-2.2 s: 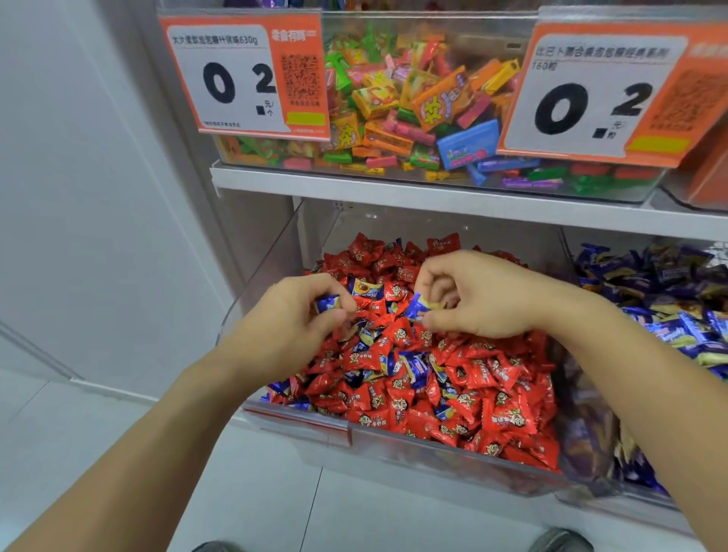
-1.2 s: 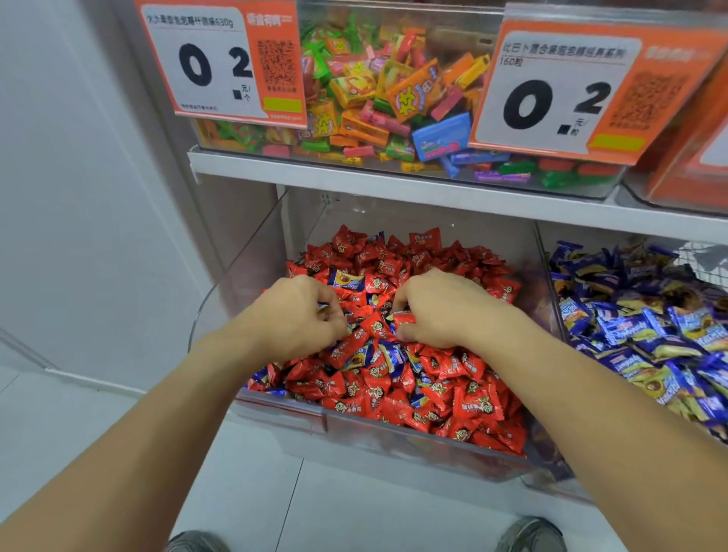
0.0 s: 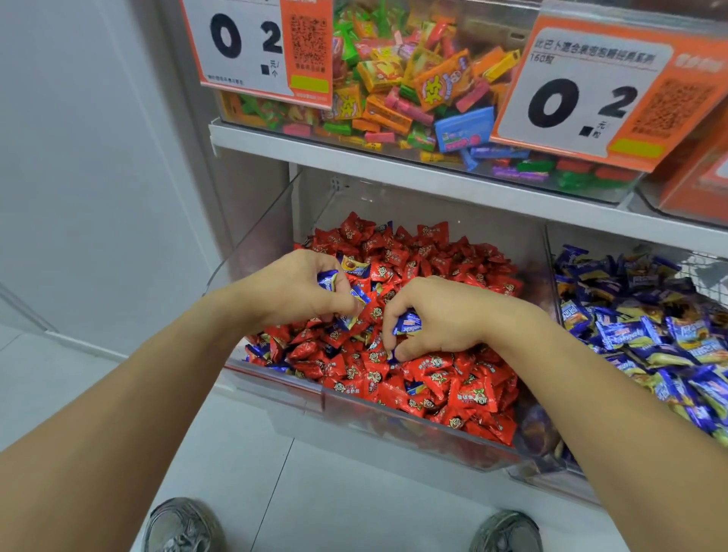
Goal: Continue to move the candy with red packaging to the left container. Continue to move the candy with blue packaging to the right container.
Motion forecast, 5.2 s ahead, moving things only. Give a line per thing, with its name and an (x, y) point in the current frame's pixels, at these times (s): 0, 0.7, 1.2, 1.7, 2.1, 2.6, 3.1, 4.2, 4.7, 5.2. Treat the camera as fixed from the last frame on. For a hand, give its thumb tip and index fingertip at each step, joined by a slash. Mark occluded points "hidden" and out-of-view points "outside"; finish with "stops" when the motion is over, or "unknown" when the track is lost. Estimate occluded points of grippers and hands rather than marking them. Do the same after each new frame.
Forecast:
bunch of blue wrapped candies: (337, 286) (305, 264) (330, 299) (316, 290) (306, 283) (304, 264) (298, 261) (362, 290) hidden hidden
bunch of blue wrapped candies: (408, 323) (404, 315) (410, 293) (383, 251) (364, 266) (369, 263) (356, 294) (429, 268) (721, 341) hidden
left hand: (361, 310)/(346, 303) (322, 272)/(321, 271) (343, 308)/(324, 287) (326, 300)/(313, 291) (322, 299)/(312, 284) (312, 259)/(308, 257) (304, 268)/(304, 260) (381, 246)/(384, 281) (654, 370)/(702, 320) (466, 357)/(440, 313)
right hand: (392, 357)/(387, 346) (377, 344)/(395, 329) (386, 319)/(389, 297) (376, 261)/(361, 262) (346, 281)/(356, 268) (359, 265)/(357, 268) (347, 307)/(327, 299) (389, 268)/(399, 275) (677, 315)/(682, 297) (572, 312)/(557, 280)

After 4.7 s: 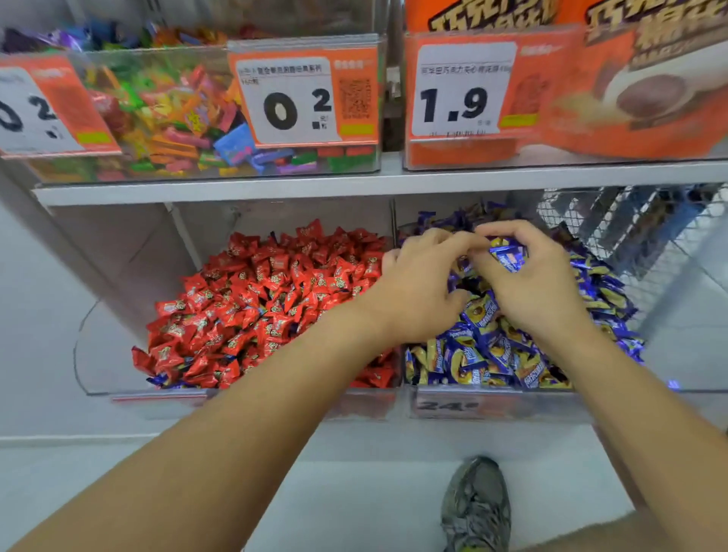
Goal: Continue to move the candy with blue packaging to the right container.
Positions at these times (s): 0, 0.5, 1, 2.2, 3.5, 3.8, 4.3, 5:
bunch of blue wrapped candies: hidden hidden hidden hidden (210, 308) (219, 304) (204, 333) (226, 359)
bunch of blue wrapped candies: hidden hidden hidden (252, 333) (265, 296) (287, 297) (281, 311) (273, 331)
left hand: (464, 290)/(487, 241) (321, 325)/(314, 296) (217, 376)/(223, 348) (206, 387)/(212, 342) (215, 315)/(216, 308) (228, 308)/(230, 312) (235, 341)/(237, 342) (226, 371)/(241, 342)
right hand: (473, 243)/(475, 228) (416, 264)/(409, 242) (254, 341)/(243, 326) (236, 365)/(252, 324) (265, 293)/(252, 281) (284, 279)/(266, 287) (273, 333)/(268, 336) (265, 339)/(266, 320)

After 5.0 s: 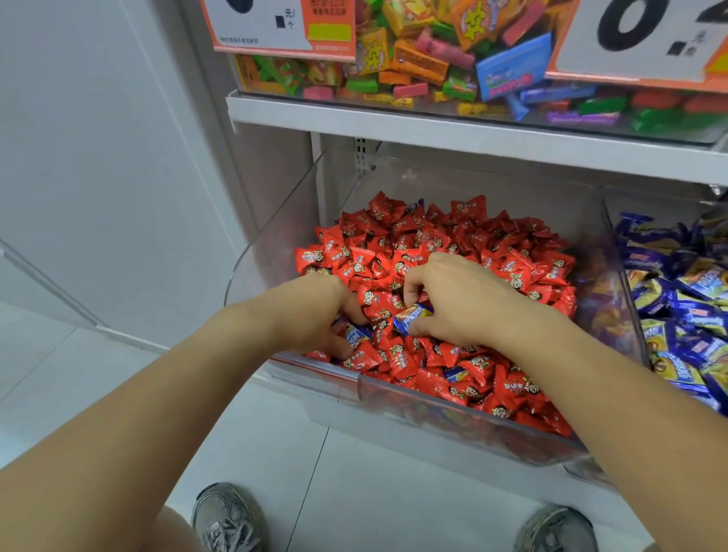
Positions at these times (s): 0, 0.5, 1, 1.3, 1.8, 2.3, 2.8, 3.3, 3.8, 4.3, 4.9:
bunch of blue wrapped candies: (354, 335) (330, 307) (343, 293) (378, 302) (362, 299) (391, 266) hidden hidden hidden hidden hidden
bunch of blue wrapped candies: (412, 318) (391, 296) (407, 295) (423, 290) (432, 298) (516, 249) outside hidden hidden hidden hidden
bunch of blue wrapped candies: hidden hidden hidden hidden hidden hidden hidden hidden hidden (454, 356) (443, 343)
left hand: (354, 349)/(370, 319) (338, 326)/(329, 307) (363, 306)/(348, 312) (381, 304)/(375, 299) (360, 296)/(345, 302) (440, 260)/(409, 295) outside/(721, 246) (504, 352)/(496, 302) (370, 322)/(382, 315) (431, 352)/(439, 344) (438, 378)/(430, 358)
right hand: (402, 325)/(406, 303) (367, 309)/(380, 296) (404, 299)/(381, 278) (399, 309)/(407, 286) (421, 304)/(397, 315) (481, 223)/(491, 263) outside (674, 286)/(664, 247) (445, 377)/(440, 322) (440, 321)/(423, 319) (451, 375)/(419, 320)

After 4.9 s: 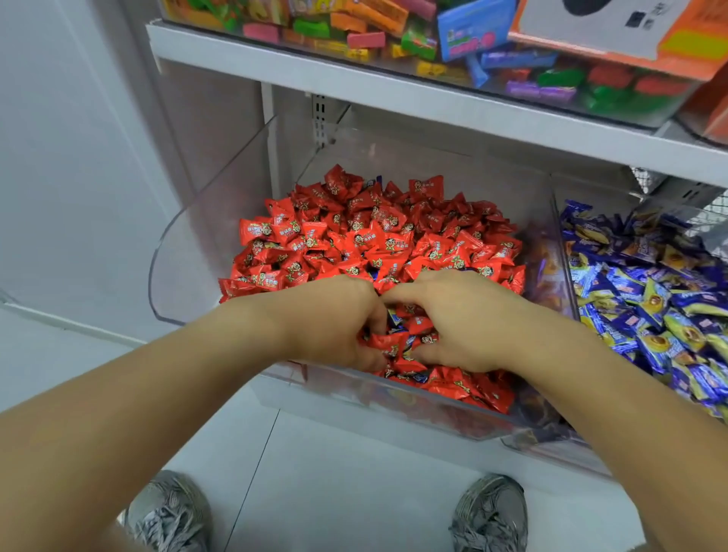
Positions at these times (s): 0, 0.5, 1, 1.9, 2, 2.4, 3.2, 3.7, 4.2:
bunch of blue wrapped candies: (395, 323) (391, 288) (359, 289) (378, 290) (378, 282) (363, 264) (329, 225) (370, 273) (352, 252)
bunch of blue wrapped candies: hidden hidden hidden hidden hidden hidden (426, 296) (437, 310) (429, 276)
left hand: (388, 357)/(381, 338) (422, 309)/(378, 283) (367, 281)/(359, 281) (394, 267)/(352, 314) (397, 290)/(365, 309) (401, 313)/(410, 316) (371, 228)/(356, 242) (405, 277)/(388, 290) (382, 241)/(367, 260)
right hand: (401, 355)/(372, 299) (385, 317)/(381, 270) (397, 314)/(397, 283) (439, 298)/(446, 309) (442, 315)/(470, 326) (449, 351)/(441, 311) (373, 336)/(353, 316) (444, 360)/(417, 294) (437, 268)/(431, 270)

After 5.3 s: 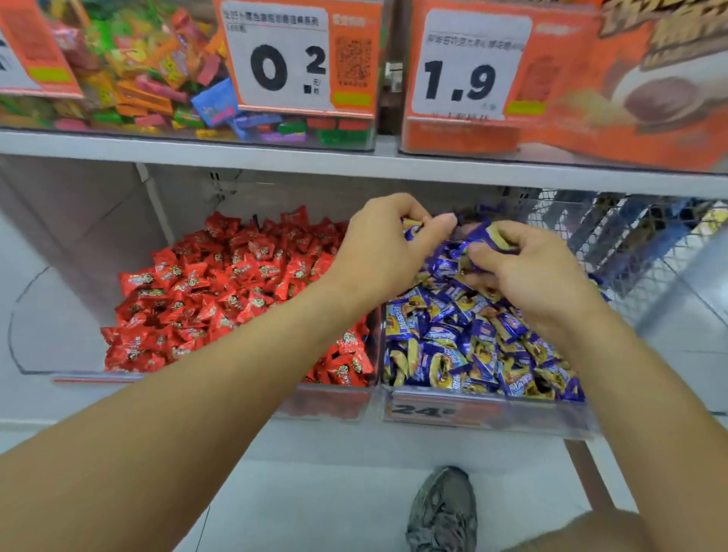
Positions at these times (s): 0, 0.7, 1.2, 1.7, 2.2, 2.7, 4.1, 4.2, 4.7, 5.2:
bunch of blue wrapped candies: hidden hidden hidden hidden (280, 323) (240, 317) (152, 266) (143, 262) (148, 260) (165, 279)
bunch of blue wrapped candies: hidden hidden hidden hidden hidden hidden (214, 332) (214, 332) (219, 328) (245, 275)
left hand: (452, 211)/(427, 232) (332, 282)/(338, 266) (239, 331)/(244, 321) (225, 286)/(238, 267) (270, 329)/(279, 315) (228, 318)/(236, 317) (150, 284)/(145, 294) (145, 284)/(141, 293) (149, 275)/(147, 290) (172, 291)/(159, 298)
right hand: (465, 243)/(458, 232) (435, 276)/(424, 248) (287, 315)/(279, 280) (270, 342)/(239, 290) (300, 337)/(281, 268) (281, 356)/(265, 281) (223, 306)/(222, 257) (223, 310)/(218, 254) (196, 347)/(196, 311) (237, 280)/(231, 267)

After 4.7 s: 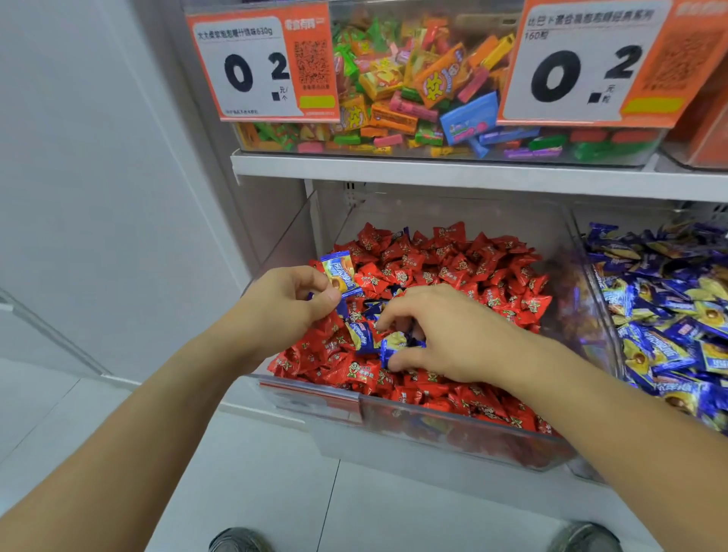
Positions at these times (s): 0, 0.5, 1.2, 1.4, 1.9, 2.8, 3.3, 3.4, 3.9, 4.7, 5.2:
bunch of blue wrapped candies: (340, 274) (358, 295) (357, 305) (352, 299) (353, 302) (372, 318) (379, 299) (408, 278) (668, 272) hidden hidden
bunch of blue wrapped candies: (395, 346) (424, 295) (398, 287) (445, 284) (440, 331) (442, 310) (476, 308) (493, 305) (720, 265) hidden hidden
blue wrapped candy: hidden hidden hidden hidden hidden hidden (394, 337) (394, 337) (394, 337) (394, 337) (358, 330)
left hand: (340, 289)/(337, 303) (364, 307)/(351, 314) (404, 321)/(401, 277) (383, 304)/(375, 289) (342, 318)/(344, 306) (368, 328)/(363, 316) (405, 307)/(389, 303) (429, 268)/(415, 269) (697, 275)/(671, 254) (380, 346)/(390, 302) (340, 333)/(357, 307)
right hand: (380, 365)/(375, 327) (420, 300)/(415, 286) (360, 294)/(374, 301) (399, 295)/(409, 296) (416, 360)/(412, 332) (431, 310)/(450, 308) (466, 307)/(486, 309) (489, 301)/(508, 308) (727, 264)/outside (545, 257)/(537, 265) (377, 352)/(376, 323)

